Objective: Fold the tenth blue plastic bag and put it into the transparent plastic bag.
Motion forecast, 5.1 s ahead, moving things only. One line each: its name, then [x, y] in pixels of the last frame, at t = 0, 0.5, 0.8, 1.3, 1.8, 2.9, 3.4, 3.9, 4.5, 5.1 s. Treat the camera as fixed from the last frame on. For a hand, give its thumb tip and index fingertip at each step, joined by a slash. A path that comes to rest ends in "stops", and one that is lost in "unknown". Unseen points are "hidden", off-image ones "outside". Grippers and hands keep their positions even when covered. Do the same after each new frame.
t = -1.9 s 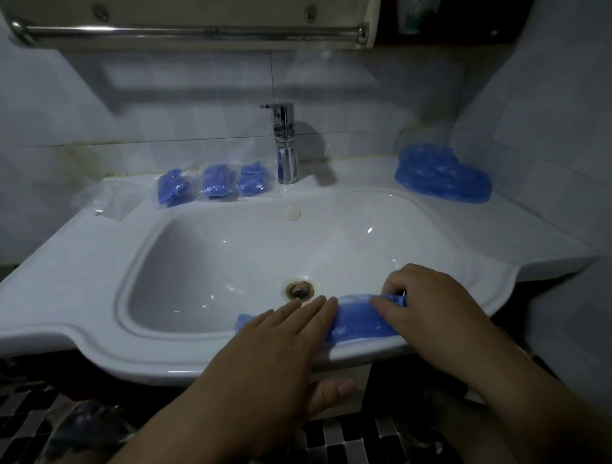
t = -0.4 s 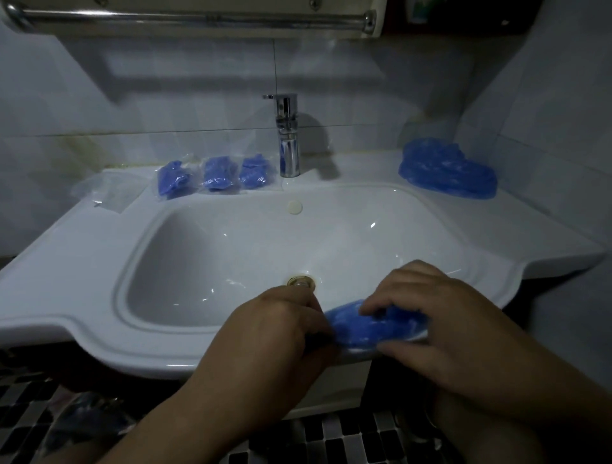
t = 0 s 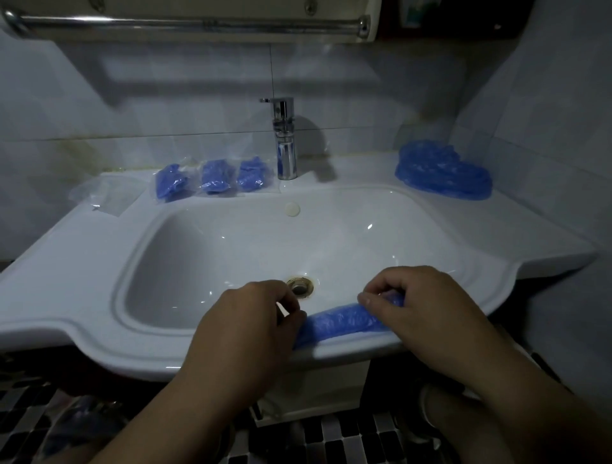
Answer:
blue plastic bag: [330, 323] [307, 324] [349, 319] [322, 326] [331, 324] [339, 352] [338, 342] [334, 328] [331, 316] [326, 307]
left hand: [303, 305]/[300, 311] [257, 286]/[260, 276] [372, 386]/[359, 293] [330, 402]/[335, 293] [317, 386]/[336, 301] [339, 353]/[336, 334] [339, 347]/[342, 339] [332, 357]/[342, 344] [328, 336]/[341, 337] [333, 353]/[336, 351]
right hand: [358, 293]/[362, 300] [349, 295]/[357, 301] [351, 296]/[355, 302] [328, 366]/[316, 285] [325, 369]/[322, 288] [352, 379]/[347, 375] [342, 362]/[363, 366] [337, 364]/[341, 359] [330, 334]/[355, 335] [340, 346]/[346, 349]

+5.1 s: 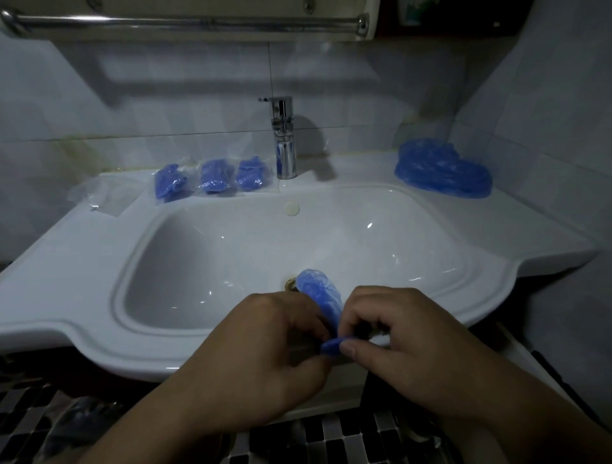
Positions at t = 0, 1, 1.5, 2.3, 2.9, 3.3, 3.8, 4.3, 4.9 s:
blue plastic bag: [326, 306] [327, 321] [324, 309] [320, 324] [320, 326] [320, 328] [308, 296] [252, 250] [257, 260]
left hand: [333, 353]/[336, 351] [340, 343]/[345, 308] [322, 331]/[330, 321] [321, 320]/[316, 326] [319, 324]/[308, 332] [320, 297]/[301, 321] [315, 296]/[309, 306] [246, 261]/[247, 269] [150, 212]/[130, 199]
right hand: [340, 346]/[347, 348] [340, 336]/[342, 346] [328, 324]/[336, 331] [325, 322]/[330, 329] [325, 323]/[326, 324] [316, 318]/[315, 316] [310, 292]/[307, 287] [250, 258]/[250, 250] [258, 265]/[257, 261]

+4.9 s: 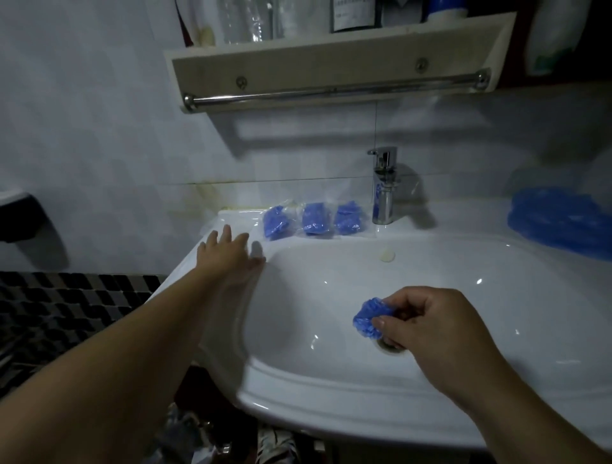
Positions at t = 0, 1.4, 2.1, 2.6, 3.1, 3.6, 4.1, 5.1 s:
blue plastic bag: [372, 317] [454, 294] [430, 321] [404, 340] [417, 317] [398, 313] [392, 298] [359, 288]
transparent plastic bag: hidden [395, 311] [394, 328] [386, 333] [402, 299] [401, 299] [399, 292] [365, 294]
left hand: [261, 250]/[244, 237] [350, 312]/[354, 322] [341, 315]/[354, 322] [364, 297]/[363, 270] [417, 325]/[405, 302] [448, 355]/[409, 298] [410, 318]/[401, 301] [380, 323]/[391, 317]
right hand: [372, 321]/[374, 318] [467, 304]/[463, 285] [439, 329]/[434, 314] [411, 353]/[417, 339] [416, 332]/[419, 320] [411, 319]/[426, 339] [415, 334]/[419, 337] [415, 317]/[390, 321]

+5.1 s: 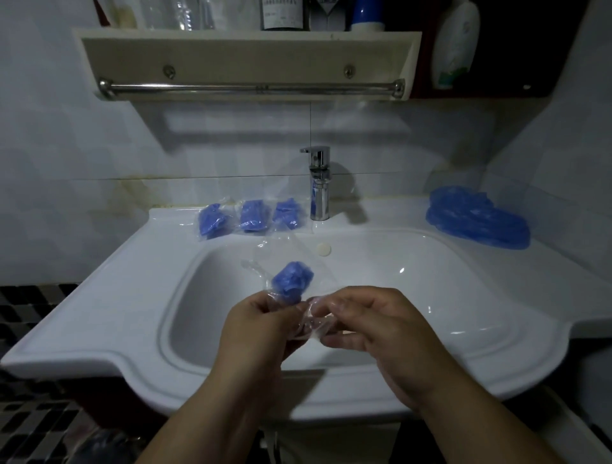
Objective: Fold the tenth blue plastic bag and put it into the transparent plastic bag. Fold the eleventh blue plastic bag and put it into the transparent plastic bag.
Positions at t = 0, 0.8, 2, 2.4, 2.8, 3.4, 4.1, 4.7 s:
blue plastic bag: [292, 280] [296, 305] [140, 290] stops
transparent plastic bag: [295, 285] [323, 303] [148, 287] stops
blue plastic bag: [473, 216] [473, 216] [473, 216] [473, 216] [471, 210] [479, 169] [338, 268] [367, 309]
left hand: [306, 311]/[315, 304] [324, 354]/[305, 253] [359, 261]/[331, 214] [346, 257]/[328, 223] [338, 259]/[320, 225] [348, 250]/[330, 225] [298, 266]/[320, 252] [277, 296]/[301, 272]
right hand: [331, 301]/[310, 307] [325, 286]/[325, 297] [426, 260]/[432, 240] [494, 247]/[494, 238] [486, 246]/[488, 244] [482, 192]/[478, 184] [391, 290]/[385, 305] [380, 298]/[376, 290]

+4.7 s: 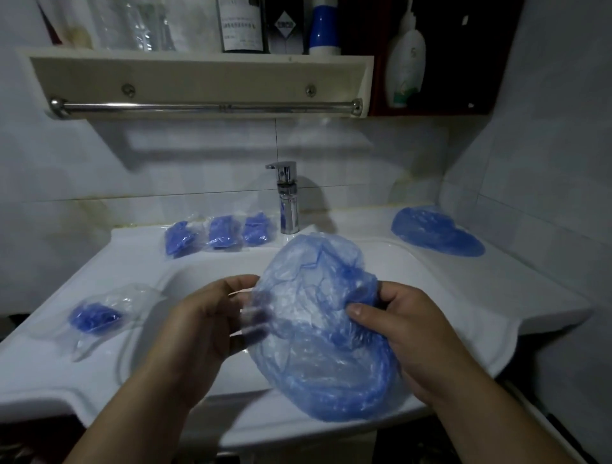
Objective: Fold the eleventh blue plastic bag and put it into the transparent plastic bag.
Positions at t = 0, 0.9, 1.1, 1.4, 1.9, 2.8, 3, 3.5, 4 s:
blue plastic bag: [320, 325] [333, 358] [359, 331] [359, 370] [338, 423] [317, 373] [316, 373] [344, 389] [332, 425]
left hand: [241, 315]/[266, 288] [249, 262]/[251, 258] [273, 355]/[302, 266] [323, 376]/[336, 312] [303, 433]/[301, 416] [273, 359]/[257, 309] [255, 351]/[239, 293] [334, 374]/[331, 371] [323, 397]/[323, 392]
right hand: [342, 311]/[338, 303] [360, 325]/[354, 324] [390, 311]/[380, 308] [374, 338]/[370, 343] [403, 423]/[362, 390] [371, 354]/[360, 360] [377, 348]/[365, 346] [379, 355]/[370, 329] [307, 381]/[319, 387]

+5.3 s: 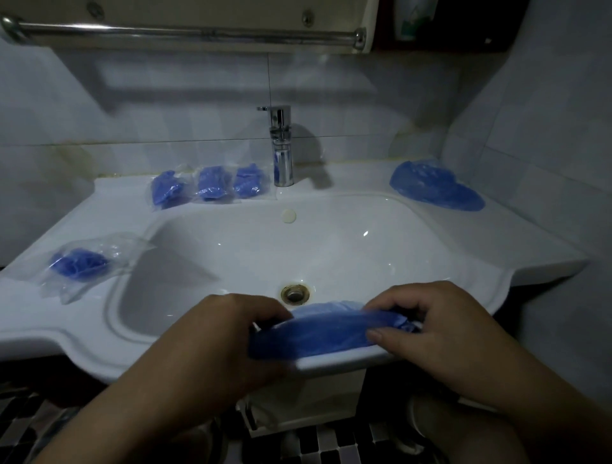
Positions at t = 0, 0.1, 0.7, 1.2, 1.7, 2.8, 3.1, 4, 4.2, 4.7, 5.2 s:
blue plastic bag: [325, 331] [320, 329] [311, 325] [332, 327] [374, 312] [331, 333] [320, 332] [333, 330] [334, 328] [306, 334] [321, 332]
left hand: [298, 363]/[305, 320] [273, 343]/[280, 329] [263, 311]/[252, 301] [355, 365]/[333, 281] [320, 381]/[315, 336] [314, 339]/[301, 345] [301, 309]/[301, 312] [350, 383]/[342, 287] [346, 397]/[340, 289] [316, 402]/[310, 299] [312, 355]/[321, 321]
right hand: [364, 334]/[364, 326] [358, 329]/[362, 326] [363, 293]/[354, 287] [365, 296]/[352, 277] [300, 379]/[283, 290] [353, 336]/[350, 326] [346, 308]/[346, 313] [341, 303]/[339, 305] [346, 315]/[339, 295] [313, 390]/[305, 300] [323, 374]/[313, 290]

